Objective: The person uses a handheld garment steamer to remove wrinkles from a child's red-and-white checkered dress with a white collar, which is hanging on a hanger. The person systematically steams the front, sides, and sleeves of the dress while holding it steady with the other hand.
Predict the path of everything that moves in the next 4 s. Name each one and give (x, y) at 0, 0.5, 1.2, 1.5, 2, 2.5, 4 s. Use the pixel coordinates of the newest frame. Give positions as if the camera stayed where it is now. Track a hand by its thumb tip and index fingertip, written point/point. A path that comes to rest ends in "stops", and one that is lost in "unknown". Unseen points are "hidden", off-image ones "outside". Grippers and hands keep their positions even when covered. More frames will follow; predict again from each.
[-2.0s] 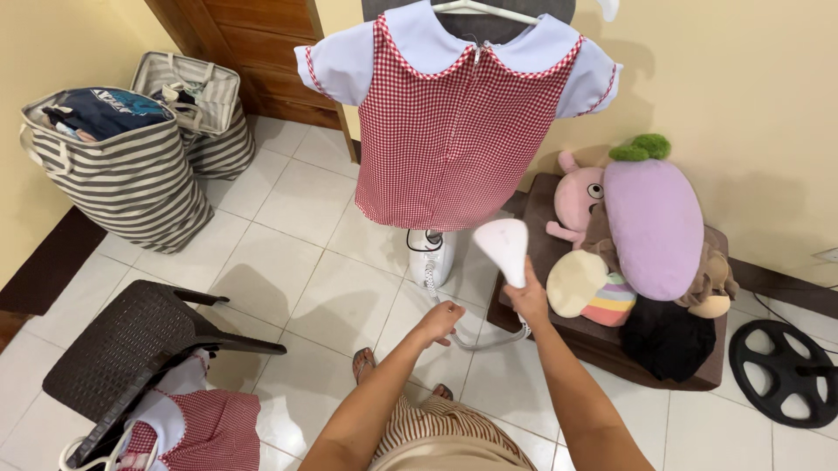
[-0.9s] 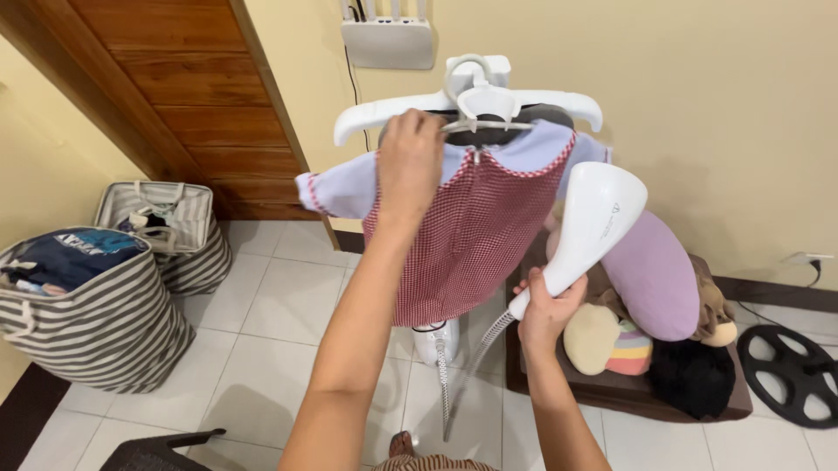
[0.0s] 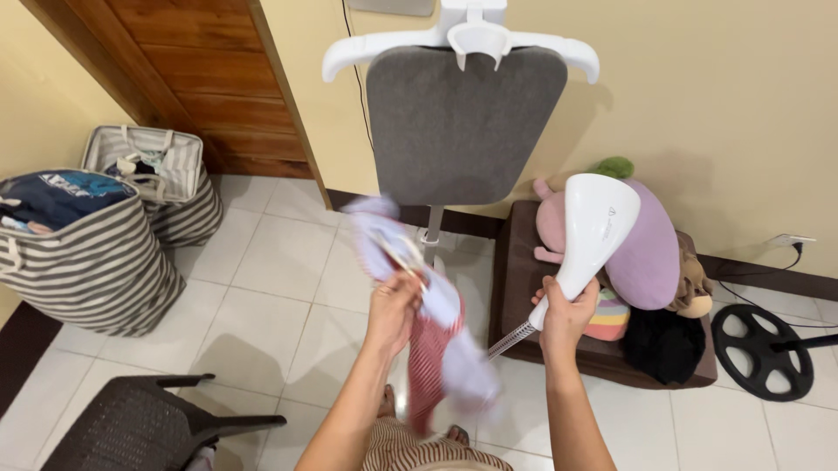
red-and-white checkered dress on a hanger: (429, 321) (411, 215) (404, 171) (423, 182) (405, 180) (411, 175) (438, 171)
white handheld garment steamer head: (592, 230) (608, 225) (582, 200) (614, 159) (576, 57) (598, 70) (599, 99)
left hand: (416, 278)/(420, 277) (479, 139)/(481, 142) (470, 81)/(468, 92) (480, 74)/(481, 84) (457, 74)/(466, 90) (374, 94)/(365, 79) (399, 92)/(372, 99)
right hand: (548, 277)/(570, 268) (553, 274)/(577, 266) (530, 253)/(552, 244) (545, 213)/(577, 204) (531, 118)/(564, 109) (549, 134)/(582, 122) (542, 155)/(573, 147)

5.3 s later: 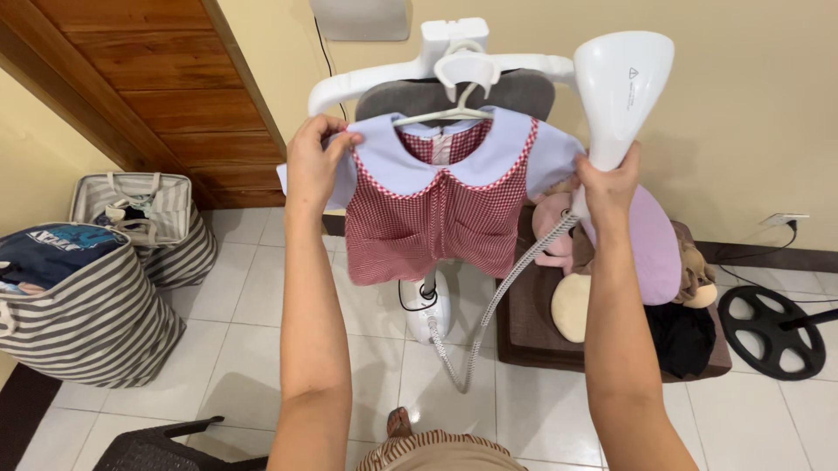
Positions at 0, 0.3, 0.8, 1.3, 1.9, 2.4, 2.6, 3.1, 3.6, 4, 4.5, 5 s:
white handheld garment steamer head: (619, 94) (631, 149) (578, 191) (469, 321) (404, 282) (338, 220) (343, 253) (397, 301) (433, 300) (512, 257) (529, 235) (537, 252)
left hand: (362, 135)/(344, 129) (380, 147)/(346, 121) (387, 260)/(363, 247) (439, 345)/(415, 337) (410, 340)/(406, 324) (333, 305)/(331, 280) (337, 317)/(337, 300) (390, 351)/(387, 341) (442, 347)/(433, 337) (498, 325)/(489, 304) (544, 306)/(522, 282) (566, 314)/(527, 286)
right hand: (582, 155)/(613, 142) (581, 198)/(613, 185) (532, 248)/(557, 237) (469, 358)/(479, 349) (393, 334)/(411, 314) (319, 298)/(342, 280) (321, 308)/(343, 293) (387, 337)/(392, 334) (423, 334)/(433, 331) (487, 308)/(500, 304) (521, 289)/(529, 278) (532, 287)/(530, 286)

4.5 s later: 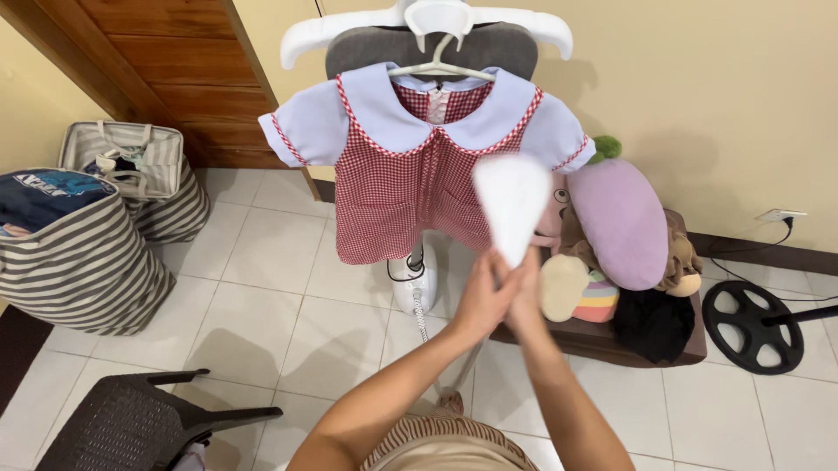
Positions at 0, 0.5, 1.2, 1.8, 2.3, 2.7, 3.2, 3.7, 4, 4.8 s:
white handheld garment steamer head: (512, 203) (520, 222) (561, 171) (564, 160) (572, 157) (529, 212) (493, 244) (498, 180) (443, 258) (377, 207)
left hand: (519, 273)/(501, 250) (541, 283)/(506, 256) (565, 261)/(526, 227) (565, 252)/(529, 222) (559, 249)/(530, 219) (532, 271)/(518, 250) (500, 286)/(497, 276) (495, 255)/(481, 234) (451, 297)/(447, 284) (376, 276)/(376, 259)
right hand: (499, 257)/(509, 248) (511, 257)/(511, 256) (535, 221)/(530, 221) (530, 215)/(530, 215) (541, 217)/(543, 217) (512, 253)/(527, 251) (492, 275)/(497, 281) (480, 239)/(501, 233) (435, 286)/(451, 285) (360, 258)/(384, 250)

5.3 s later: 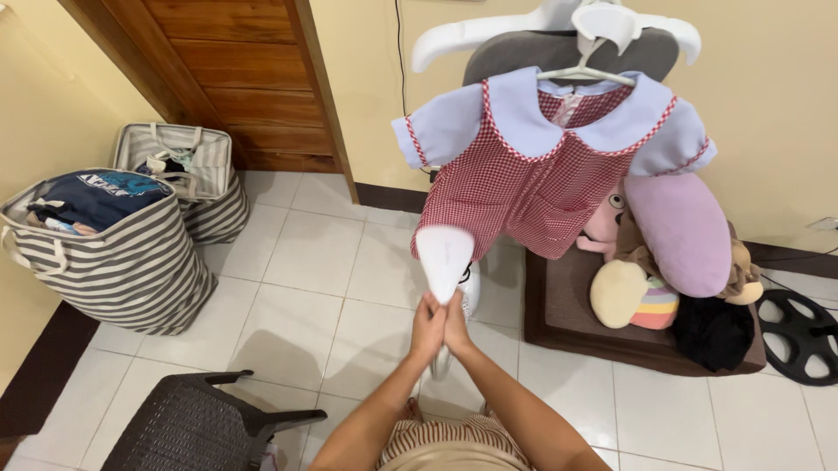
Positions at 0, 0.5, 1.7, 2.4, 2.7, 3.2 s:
white handheld garment steamer head: (444, 258) (434, 253) (508, 282) (564, 268) (619, 215) (545, 271)
left hand: (442, 304)/(440, 295) (418, 307)/(420, 298) (515, 325)/(513, 315) (575, 311)/(565, 302) (624, 288)/(603, 264) (567, 312)/(556, 299)
right hand: (430, 292)/(442, 289) (414, 297)/(426, 292) (504, 315)/(505, 314) (576, 299)/(563, 303) (607, 272)/(617, 262) (544, 305)/(555, 300)

